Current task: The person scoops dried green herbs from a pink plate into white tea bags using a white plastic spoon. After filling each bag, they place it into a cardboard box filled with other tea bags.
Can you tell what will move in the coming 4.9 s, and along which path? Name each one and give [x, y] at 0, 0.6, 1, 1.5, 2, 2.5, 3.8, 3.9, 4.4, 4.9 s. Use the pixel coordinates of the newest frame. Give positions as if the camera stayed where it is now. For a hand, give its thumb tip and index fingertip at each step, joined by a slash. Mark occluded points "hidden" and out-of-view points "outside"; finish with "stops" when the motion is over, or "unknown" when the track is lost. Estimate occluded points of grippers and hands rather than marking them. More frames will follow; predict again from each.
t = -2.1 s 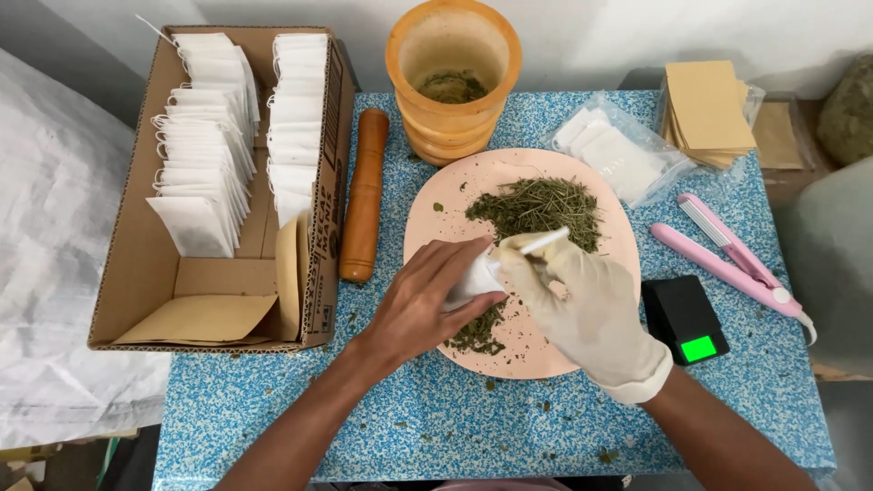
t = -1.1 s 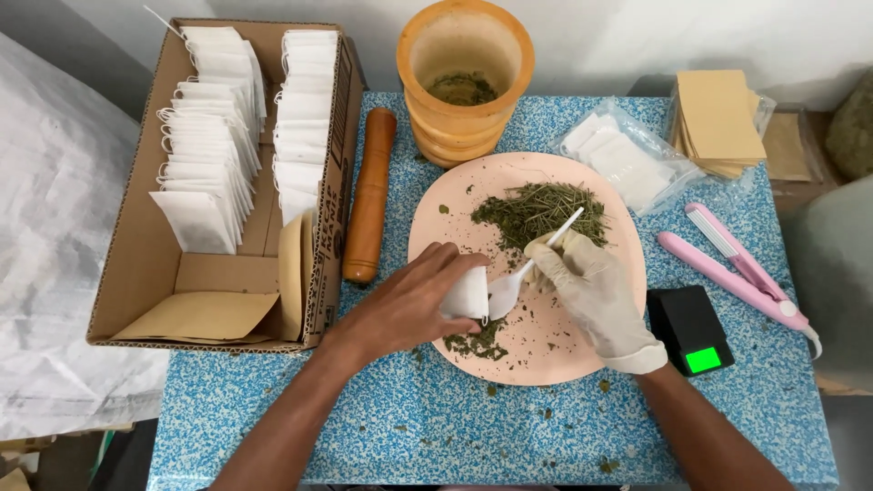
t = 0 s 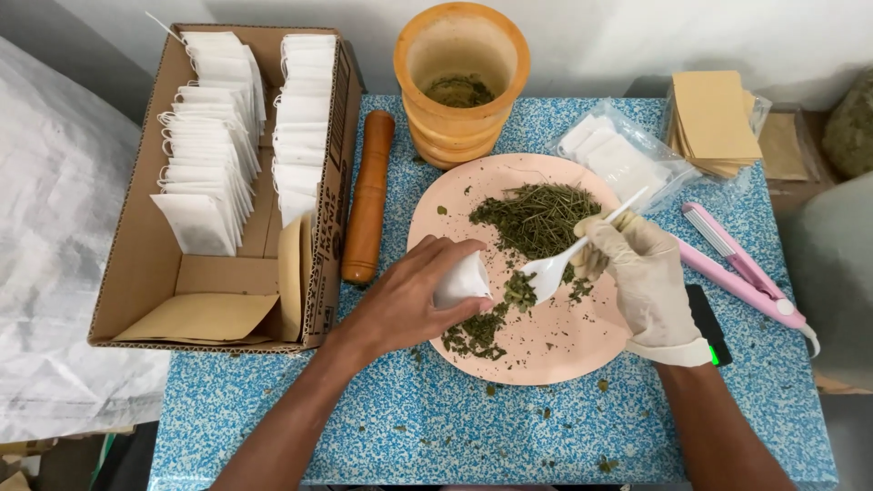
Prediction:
white plastic spoon: [576, 248] [548, 253] [539, 261] [521, 267] [574, 248] [548, 273] [590, 250] [584, 249] [529, 305] [523, 306]
white tea bag: [464, 280] [474, 281] [470, 278] [466, 274] [458, 264] [459, 270] [458, 274] [461, 274] [462, 275] [452, 264]
left hand: [480, 313]/[483, 250] [488, 310]/[488, 241] [488, 296]/[488, 237] [484, 294]/[480, 234] [478, 279]/[469, 233] [478, 282]/[472, 236] [481, 300]/[477, 229] [480, 302]/[475, 230] [478, 298]/[475, 228] [472, 282]/[458, 209]
right hand: [589, 221]/[579, 230] [553, 237]/[546, 239] [541, 254]/[531, 249] [531, 261]/[513, 256] [593, 235]/[582, 231] [549, 274]/[562, 302] [616, 237]/[595, 232] [608, 237]/[587, 236] [538, 331]/[522, 296] [530, 352]/[534, 299]

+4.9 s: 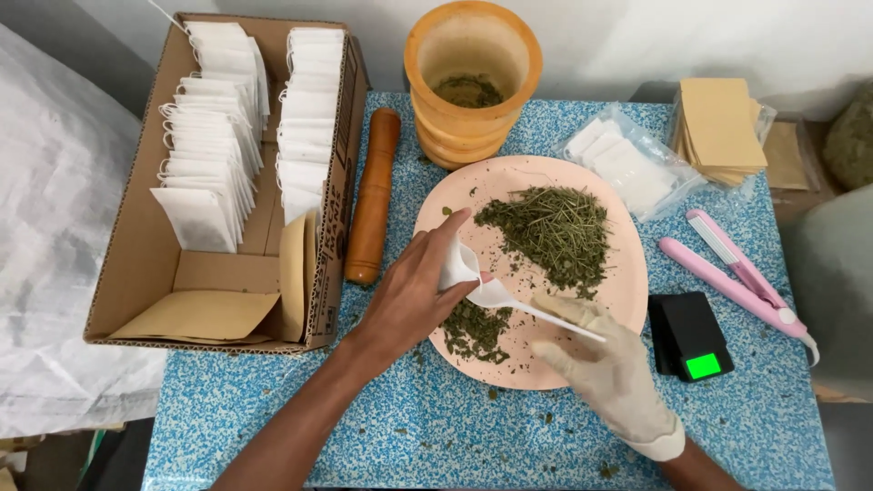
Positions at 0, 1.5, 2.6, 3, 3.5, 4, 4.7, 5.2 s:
white plastic spoon: [529, 310] [535, 332] stops
white tea bag: [458, 266] [502, 267] [496, 264] [499, 266] [484, 295] [484, 285] [492, 301] [499, 289]
left hand: [479, 284]/[466, 210] [492, 270]/[495, 268] [480, 267]/[480, 276] [484, 270]/[480, 277] [485, 272]/[491, 264] [482, 263]/[485, 238] [493, 291]/[492, 256] [487, 283]/[481, 246]
right hand: [535, 356]/[540, 303] [513, 253]/[517, 242] [500, 273]/[502, 258] [504, 281]/[509, 268] [490, 303]/[490, 285] [489, 293]/[490, 286] [499, 276]/[499, 259] [519, 270]/[519, 262]

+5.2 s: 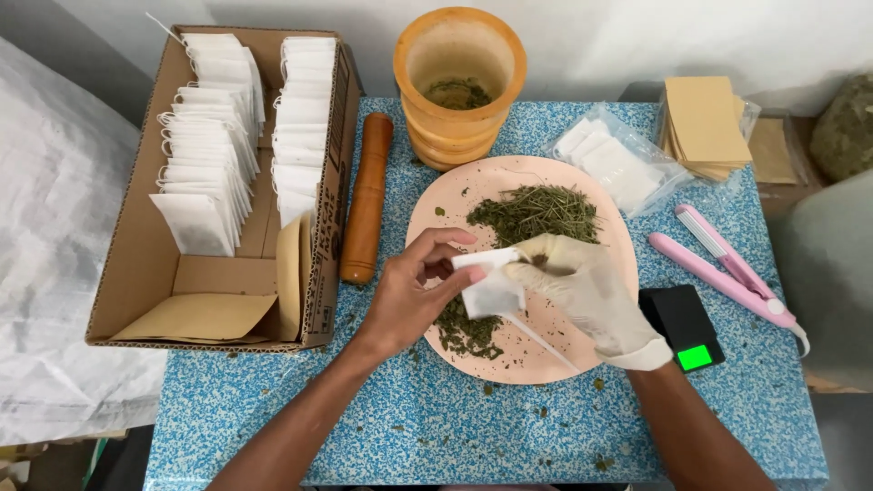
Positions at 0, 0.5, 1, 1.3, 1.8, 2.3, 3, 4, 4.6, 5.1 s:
white tea bag: [490, 284] [680, 289] [684, 300] [682, 299] [696, 293] [525, 232] [200, 214] [204, 234] [206, 229] [207, 218]
left hand: [477, 277]/[471, 242] [472, 269]/[477, 246] [479, 268]/[482, 247] [482, 267]/[485, 248] [487, 270]/[491, 247] [478, 291]/[482, 253] [202, 214]/[157, 137] [177, 237]/[166, 141] [175, 232]/[178, 142] [157, 190]/[150, 133]
right hand: [509, 265]/[509, 258] [716, 284]/[718, 285] [730, 303]/[760, 314] [719, 296]/[763, 317] [734, 294]/[779, 278] [555, 239]/[555, 213] [211, 201]/[232, 195] [239, 216]/[230, 229] [232, 210]/[216, 215] [206, 214]/[217, 197]

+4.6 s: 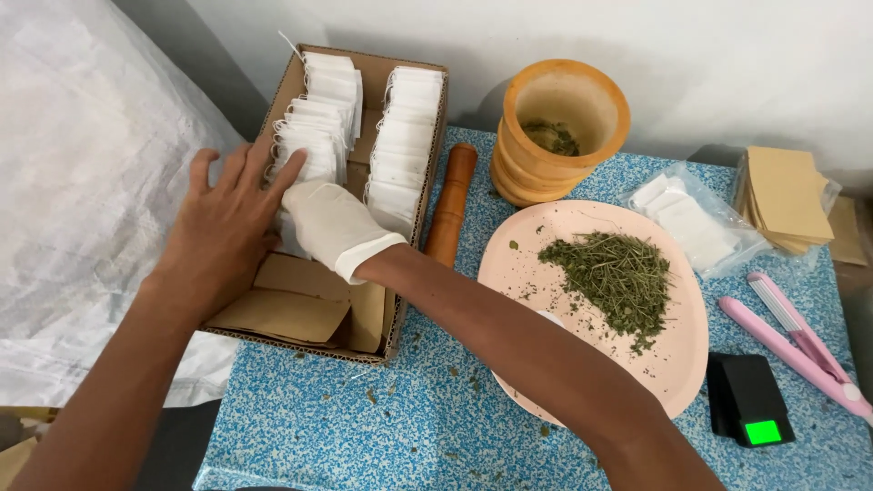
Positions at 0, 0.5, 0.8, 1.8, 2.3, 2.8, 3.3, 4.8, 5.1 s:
white tea bag: hidden hidden hidden hidden hidden hidden [805, 269] [606, 286] [595, 316]
left hand: [271, 233]/[298, 153] [276, 195]/[285, 144] [378, 221]/[371, 157] [678, 233]/[685, 214] [683, 235]/[685, 214] [692, 230]/[703, 217] [697, 233]/[717, 215] [588, 306]/[601, 298] [599, 327]/[595, 313]
right hand: [316, 217]/[301, 221] [302, 220]/[313, 206] [401, 203]/[417, 206] [712, 256]/[718, 250] [738, 246]/[740, 240] [746, 243]/[745, 241] [869, 281]/[867, 281] [598, 319]/[601, 303] [592, 332]/[589, 309]

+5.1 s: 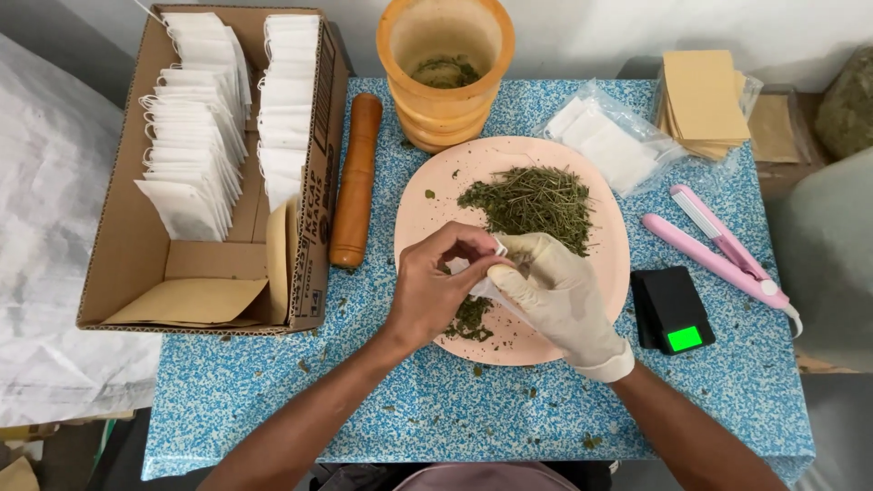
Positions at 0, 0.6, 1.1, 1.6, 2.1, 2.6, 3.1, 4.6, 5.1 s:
white tea bag: [496, 250] [502, 238] [504, 242] [491, 221] [462, 238] [495, 236] [497, 245] [491, 244] [501, 262]
left hand: [502, 260]/[497, 247] [497, 254]/[501, 225] [497, 258]/[501, 232] [487, 249]/[489, 238] [490, 260]/[495, 250] [493, 248]/[492, 219] [494, 255]/[490, 255] [512, 272]/[510, 202] [513, 288]/[515, 232]
right hand: [494, 266]/[492, 243] [503, 246]/[501, 236] [490, 257]/[493, 239] [510, 258]/[502, 258] [503, 272]/[501, 244] [509, 251]/[514, 231] [503, 268]/[507, 243] [511, 254]/[510, 252] [525, 256]/[518, 252]

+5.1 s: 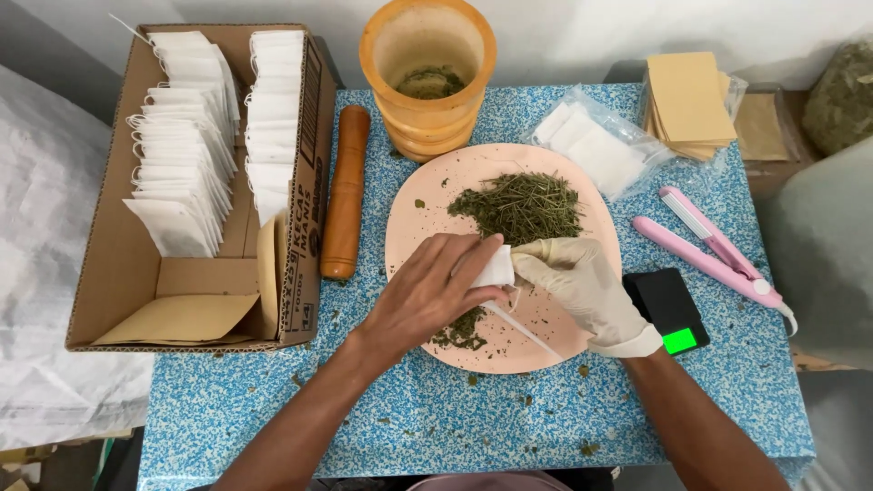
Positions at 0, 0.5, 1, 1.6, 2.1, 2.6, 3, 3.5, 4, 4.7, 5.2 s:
white plastic spoon: [505, 316] [505, 316] [505, 316] [513, 280] [551, 233] [509, 278] [505, 270] [561, 229] [516, 233] [510, 245] [475, 297]
white tea bag: [491, 269] [496, 264] [480, 241] [436, 239] [439, 243] [463, 286] [459, 284] [449, 260] [454, 263] [437, 241] [435, 241]
left hand: [503, 295]/[503, 238] [499, 284]/[505, 238] [481, 259]/[487, 215] [451, 256]/[441, 212] [453, 261]/[444, 217] [468, 302]/[476, 272] [467, 299]/[479, 264] [466, 289]/[458, 228] [470, 290]/[462, 233] [450, 261]/[440, 218] [450, 258]/[438, 219]
right hand: [515, 262]/[508, 258] [500, 267]/[501, 247] [527, 250]/[519, 243] [512, 281]/[496, 273] [570, 225]/[545, 228] [520, 255]/[506, 270] [514, 249]/[499, 268] [589, 207]/[569, 217] [537, 218]/[509, 228] [531, 229]/[509, 234] [490, 280]/[470, 293]

